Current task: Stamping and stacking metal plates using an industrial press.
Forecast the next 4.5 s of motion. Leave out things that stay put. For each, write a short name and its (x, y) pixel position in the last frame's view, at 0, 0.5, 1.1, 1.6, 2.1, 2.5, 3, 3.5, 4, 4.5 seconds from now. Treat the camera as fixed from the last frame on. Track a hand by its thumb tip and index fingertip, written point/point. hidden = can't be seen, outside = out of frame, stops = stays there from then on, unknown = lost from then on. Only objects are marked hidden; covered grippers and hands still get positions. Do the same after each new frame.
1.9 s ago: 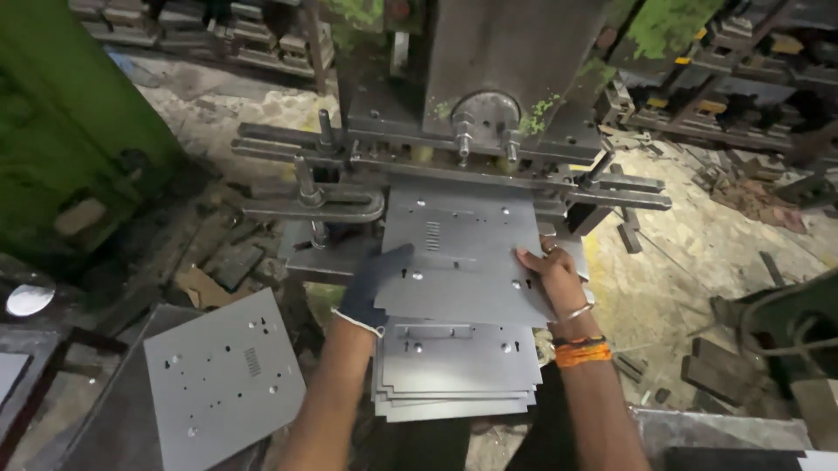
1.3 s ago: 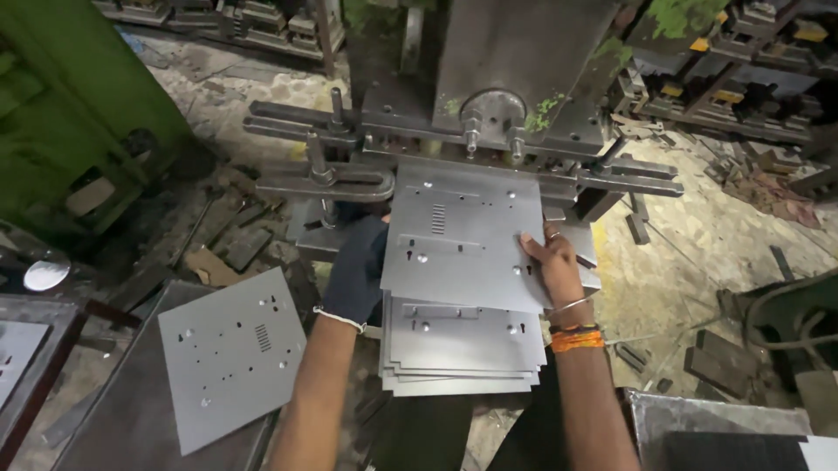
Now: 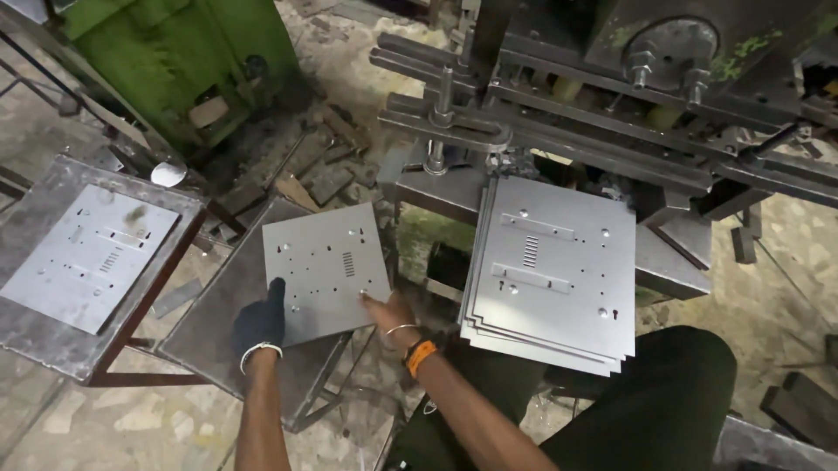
perforated metal plate: (326, 272) (332, 280) (331, 281) (320, 273) (299, 280) (305, 284) (300, 284) (538, 274) (592, 192) (589, 188)
left hand: (280, 285)/(273, 312) (278, 297)/(274, 317) (278, 300)/(273, 321) (273, 315)/(274, 299) (252, 289)/(232, 301) (256, 310)/(239, 322) (266, 298)/(265, 299) (480, 279)/(482, 261) (527, 166)/(530, 165) (520, 163)/(522, 164)
right hand: (359, 295)/(369, 291) (368, 306)/(371, 301) (367, 302)/(380, 294) (373, 303)/(384, 291) (368, 298)/(400, 248) (359, 323)/(372, 281) (352, 317)/(371, 285) (596, 286)/(592, 282) (656, 200)/(647, 215) (648, 194)/(641, 200)

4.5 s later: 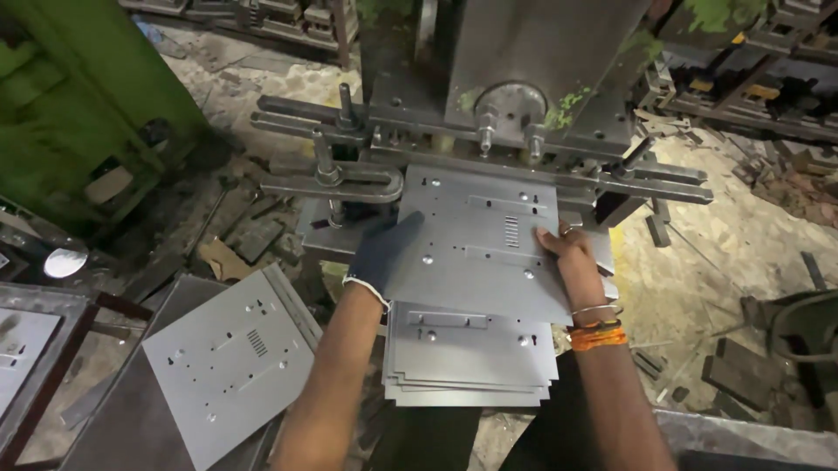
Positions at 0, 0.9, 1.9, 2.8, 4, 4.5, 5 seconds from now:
perforated metal plate: (481, 239) (475, 340) (485, 246) (463, 319) stops
perforated metal plate: (232, 366) (232, 366) (232, 366) (246, 364) (232, 349) (437, 333) (483, 240)
left hand: (416, 220)/(421, 219) (433, 331)/(445, 305) (412, 198)/(428, 196) (186, 414)/(160, 427) (185, 412)/(188, 405) (371, 344)/(383, 324) (435, 222)/(433, 218)
right hand: (540, 232)/(539, 235) (456, 329)/(470, 273) (543, 236)/(540, 226) (353, 344)/(343, 324) (270, 375)/(273, 366) (490, 330)/(499, 320) (546, 233)/(542, 227)

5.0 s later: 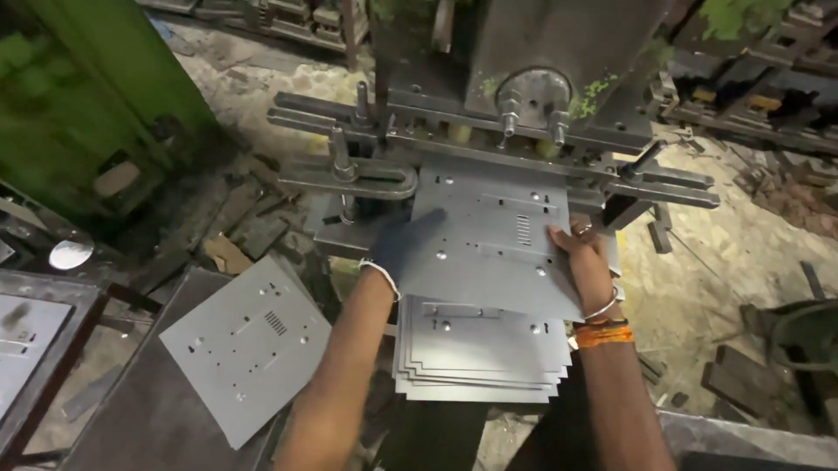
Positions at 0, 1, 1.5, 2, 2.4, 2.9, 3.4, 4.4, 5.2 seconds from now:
perforated metal plate: (490, 238) (503, 271) (504, 300) (501, 236) (498, 231) (492, 240) (478, 322) stops
perforated metal plate: (247, 347) (247, 347) (247, 347) (247, 347) (247, 347) (247, 347) (244, 350) (216, 352) (383, 336)
left hand: (443, 219)/(440, 215) (434, 243)/(443, 228) (449, 318)/(462, 295) (441, 224)/(444, 219) (433, 214)/(439, 221) (334, 274)/(340, 281) (212, 388)/(181, 401) (191, 387)/(208, 401) (322, 337)/(334, 313)
right hand: (554, 231)/(550, 225) (529, 246)/(541, 246) (495, 303)/(531, 234) (552, 232)/(548, 235) (550, 227)/(546, 221) (556, 232)/(559, 240) (320, 340)/(321, 314) (261, 368)/(312, 325) (473, 329)/(481, 347)

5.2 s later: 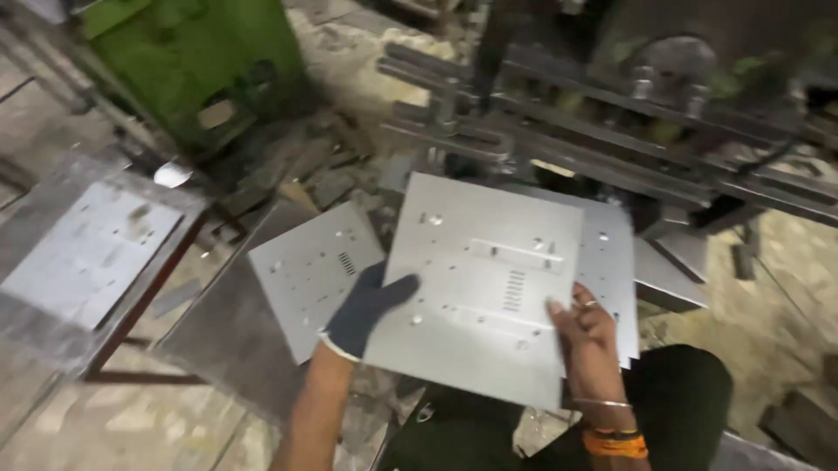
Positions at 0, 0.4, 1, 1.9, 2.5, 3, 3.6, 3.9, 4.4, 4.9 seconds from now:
perforated metal plate: (477, 290) (590, 216) (588, 201) (604, 267) (588, 206) (579, 212) (564, 279) stops
perforated metal plate: (314, 275) (314, 275) (314, 275) (314, 275) (314, 275) (314, 275) (314, 275) (322, 296) (317, 270) (563, 242)
left hand: (413, 283)/(421, 265) (529, 202)/(531, 200) (520, 175)/(521, 178) (543, 270)/(553, 251) (520, 192)/(524, 190) (512, 188)/(516, 188) (342, 273)/(302, 268) (302, 322)/(276, 331) (265, 298)/(270, 307) (522, 226)/(523, 218)
right hand: (553, 305)/(558, 324) (657, 235)/(653, 231) (645, 211)/(639, 214) (627, 272)/(674, 243) (646, 224)/(645, 227) (639, 227)/(636, 224) (451, 268)/(453, 253) (367, 299)/(386, 289) (367, 305)/(370, 289) (625, 265)/(624, 260)

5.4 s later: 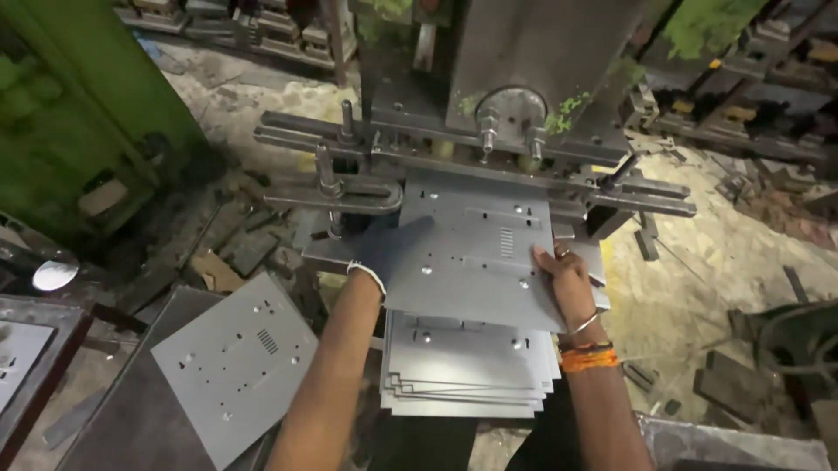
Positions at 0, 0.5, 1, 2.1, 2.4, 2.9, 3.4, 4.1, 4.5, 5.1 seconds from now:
perforated metal plate: (473, 251) (473, 244) (480, 295) (480, 250) (474, 250) (477, 265) (449, 336) stops
perforated metal plate: (238, 366) (238, 366) (238, 366) (238, 366) (238, 366) (238, 366) (248, 362) (229, 349) (276, 367) (483, 250)
left hand: (426, 224)/(427, 219) (423, 218)/(425, 210) (411, 258)/(431, 247) (428, 221)/(426, 203) (422, 216)/(421, 201) (409, 245)/(416, 245) (244, 363)/(209, 364) (213, 410)/(208, 415) (204, 403)/(209, 379) (430, 241)/(435, 238)
right hand: (538, 249)/(542, 261) (534, 242)/(541, 258) (521, 278)/(531, 277) (554, 246)/(566, 236) (550, 245)/(563, 240) (549, 256)/(549, 244) (335, 354)/(337, 324) (275, 377)/(290, 363) (340, 405)/(335, 369) (541, 251)/(541, 258)

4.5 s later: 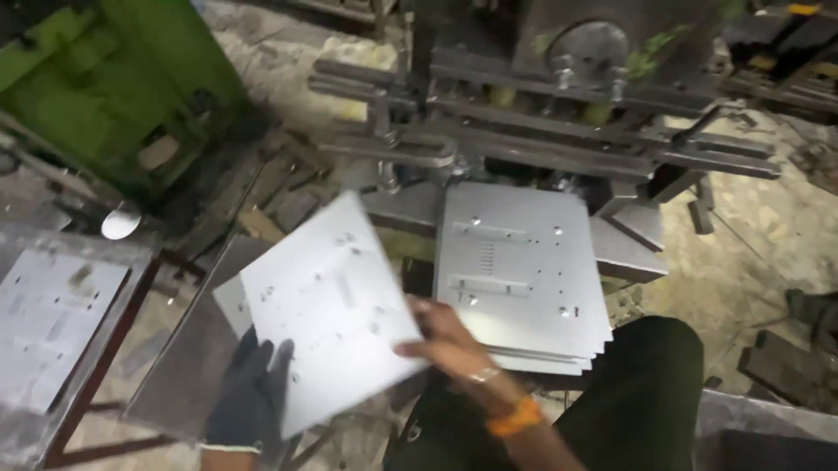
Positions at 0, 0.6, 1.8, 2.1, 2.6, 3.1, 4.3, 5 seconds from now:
perforated metal plate: (330, 311) (539, 210) (505, 311) (532, 259) (521, 207) (522, 211) (522, 263) (522, 263)
perforated metal plate: (233, 301) (233, 301) (233, 301) (233, 301) (233, 301) (233, 301) (283, 304) (371, 285)
left hand: (265, 338)/(266, 318) (486, 198)/(490, 195) (453, 248)/(489, 244) (485, 258)/(500, 240) (465, 189)/(470, 191) (409, 214)/(429, 207) (264, 335)/(241, 345) (323, 312)/(323, 293)
right hand: (396, 348)/(388, 316) (598, 215)/(596, 224) (497, 273)/(499, 194) (580, 245)/(627, 209) (585, 208)/(582, 204) (584, 211)/(580, 202) (321, 321)/(334, 301) (456, 338)/(472, 319)

